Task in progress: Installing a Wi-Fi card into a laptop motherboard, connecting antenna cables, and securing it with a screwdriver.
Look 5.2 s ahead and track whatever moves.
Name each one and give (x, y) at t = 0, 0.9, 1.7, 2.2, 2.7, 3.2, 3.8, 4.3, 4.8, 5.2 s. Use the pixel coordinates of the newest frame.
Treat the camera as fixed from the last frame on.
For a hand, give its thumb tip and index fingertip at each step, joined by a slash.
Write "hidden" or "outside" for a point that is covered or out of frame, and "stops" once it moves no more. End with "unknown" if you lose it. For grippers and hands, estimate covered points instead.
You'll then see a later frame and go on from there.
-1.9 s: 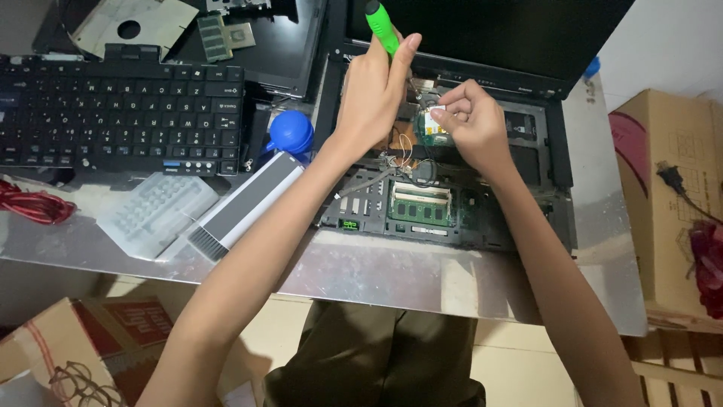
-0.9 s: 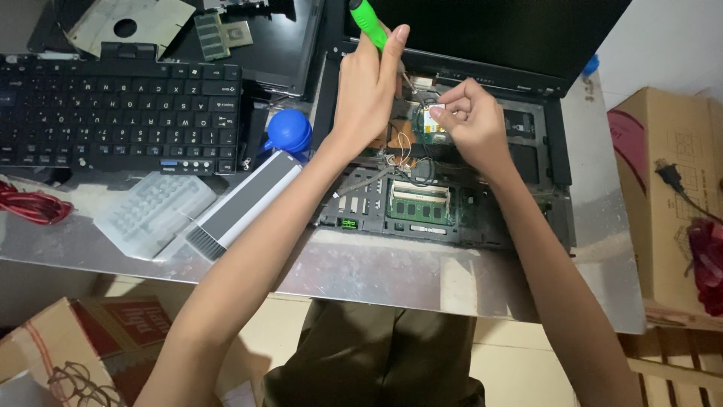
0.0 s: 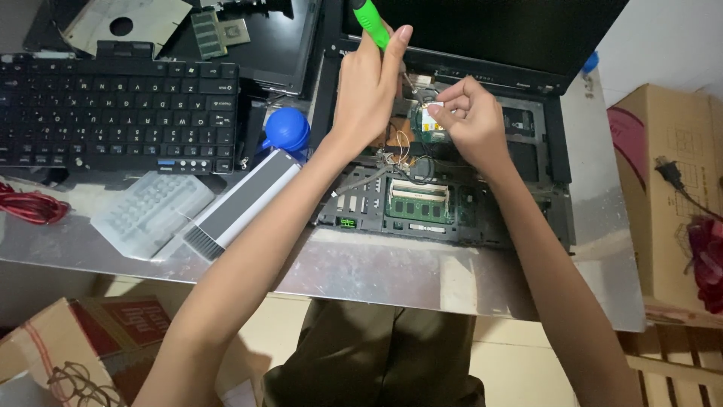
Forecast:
green screwdriver: (378, 32) (401, 50) (382, 42) (378, 50) (383, 53) (387, 56) (395, 57) stops
Wi-Fi card with white label: (432, 118) (431, 117) (432, 101) (430, 103) (430, 107) (427, 109) (426, 111) stops
left hand: (404, 35)/(398, 48) (441, 56)/(417, 69) (415, 39)/(394, 73) (398, 41)/(391, 74) (397, 47)/(389, 68) (402, 46)/(400, 55) (418, 52)/(402, 51) (426, 52)/(384, 78) (424, 51)/(384, 78) (419, 50)/(384, 72)
right hand: (430, 106)/(439, 104) (429, 104)/(439, 103) (429, 93)/(426, 89) (431, 92)/(428, 91) (442, 95)/(432, 100) (445, 100)/(429, 100) (426, 99)/(435, 103) (424, 103)/(433, 103) (421, 100)/(433, 103) (426, 99)/(427, 93)

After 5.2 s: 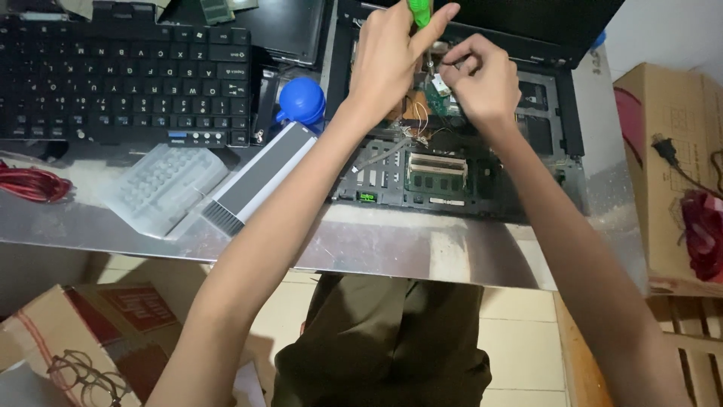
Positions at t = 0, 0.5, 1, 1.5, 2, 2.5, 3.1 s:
green screwdriver: (423, 18) (430, 12) outside outside outside outside (379, 10)
Wi-Fi card with white label: (441, 86) (452, 80) (453, 79) (455, 81) (450, 81) (445, 82) (431, 81)
left hand: (450, 15)/(410, 39) (456, 12)/(421, 28) outside outside outside outside outside
right hand: (444, 72)/(446, 65) (437, 79)/(436, 76) (438, 82)/(434, 81) (434, 80)/(433, 80) (427, 81)/(429, 82) (426, 81)/(424, 77) (466, 51)/(453, 63)

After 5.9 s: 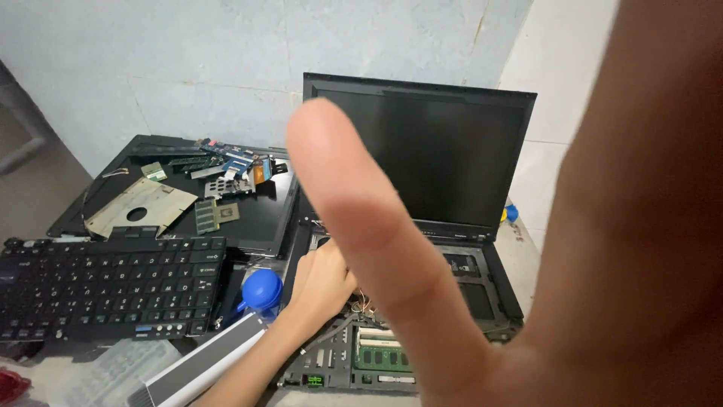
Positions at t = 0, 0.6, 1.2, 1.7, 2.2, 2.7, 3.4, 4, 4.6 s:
green screwdriver: hidden (382, 253) (367, 238) (366, 241) (288, 213) (308, 215) (315, 219) (304, 220) (312, 223)
left hand: (346, 257)/(350, 256) (367, 263)/(360, 253) (369, 250)/(368, 249) (373, 261)/(369, 266) (310, 208)/(320, 227) (336, 214)/(334, 231) (347, 220)/(340, 235) (331, 216)/(327, 230) (339, 221)/(336, 235)

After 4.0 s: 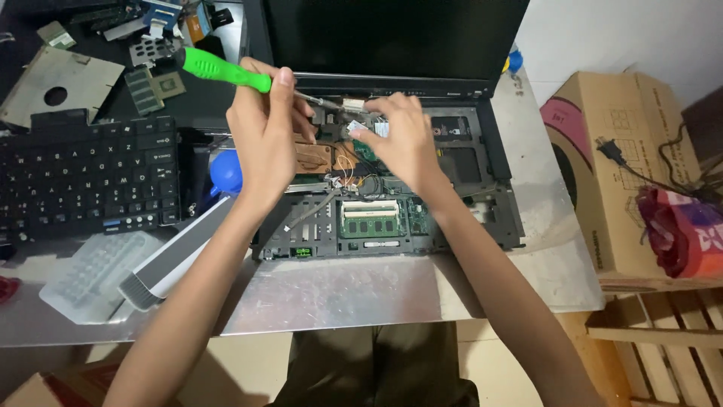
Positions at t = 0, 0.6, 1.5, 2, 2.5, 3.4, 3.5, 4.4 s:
green screwdriver: (249, 79) (261, 83) (277, 89) (296, 97) (264, 86) (255, 75) stops
Wi-Fi card with white label: (357, 130) (365, 123) (364, 130) (366, 142) (374, 137) (368, 130) (367, 132) (364, 139)
left hand: (283, 71)/(283, 92) (296, 78)/(296, 99) (309, 84)/(306, 103) (329, 97)/(325, 110) (296, 79)/(295, 97) (275, 78)/(286, 78) (272, 76)/(284, 78) (269, 77)/(274, 76)
right hand: (352, 133)/(365, 106) (359, 129)/(361, 125) (354, 130)/(353, 124) (355, 126)/(358, 130) (363, 124)/(365, 126) (360, 120)/(361, 125) (361, 123)/(361, 127) (357, 128)/(351, 126)

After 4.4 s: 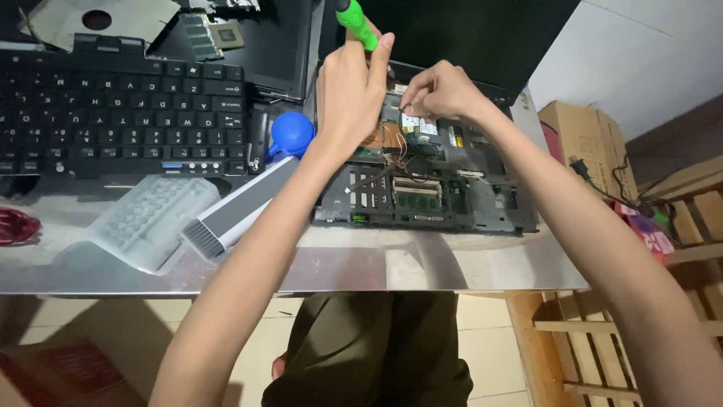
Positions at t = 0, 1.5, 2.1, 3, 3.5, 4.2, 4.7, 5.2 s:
green screwdriver: (364, 34) (378, 37) (372, 43) (382, 69) stops
left hand: (386, 40)/(378, 43) (394, 44)/(381, 45) (396, 50)/(386, 67) (406, 78)/(395, 85) (406, 76)/(394, 84) (405, 76)/(393, 85) (410, 78)/(397, 86) (409, 75)/(400, 82)

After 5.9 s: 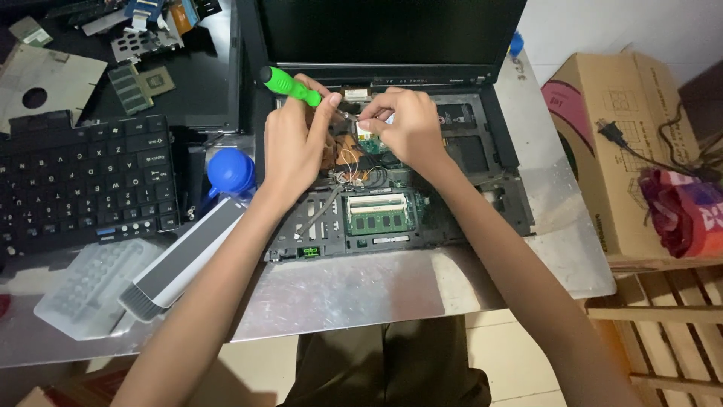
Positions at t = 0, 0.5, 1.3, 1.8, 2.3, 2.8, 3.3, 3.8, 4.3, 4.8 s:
green screwdriver: (304, 93) (303, 92) (326, 104) (323, 101) (324, 104) (325, 104) (280, 78) (352, 105) (364, 94) (375, 98)
left hand: (335, 94)/(329, 102) (337, 93)/(328, 103) (362, 107)/(352, 119) (362, 104)/(352, 125) (363, 109)/(357, 113) (360, 108)/(353, 120) (318, 77)/(311, 100) (354, 132)/(345, 114) (365, 114)/(358, 97) (363, 117)/(360, 102)
right hand: (365, 126)/(363, 121) (364, 120)/(364, 123) (453, 81)/(453, 84) (535, 125)/(532, 125) (539, 126)/(539, 127) (412, 120)/(413, 115) (375, 131)/(374, 123) (386, 122)/(383, 118) (385, 123)/(380, 124) (377, 134)/(375, 132)

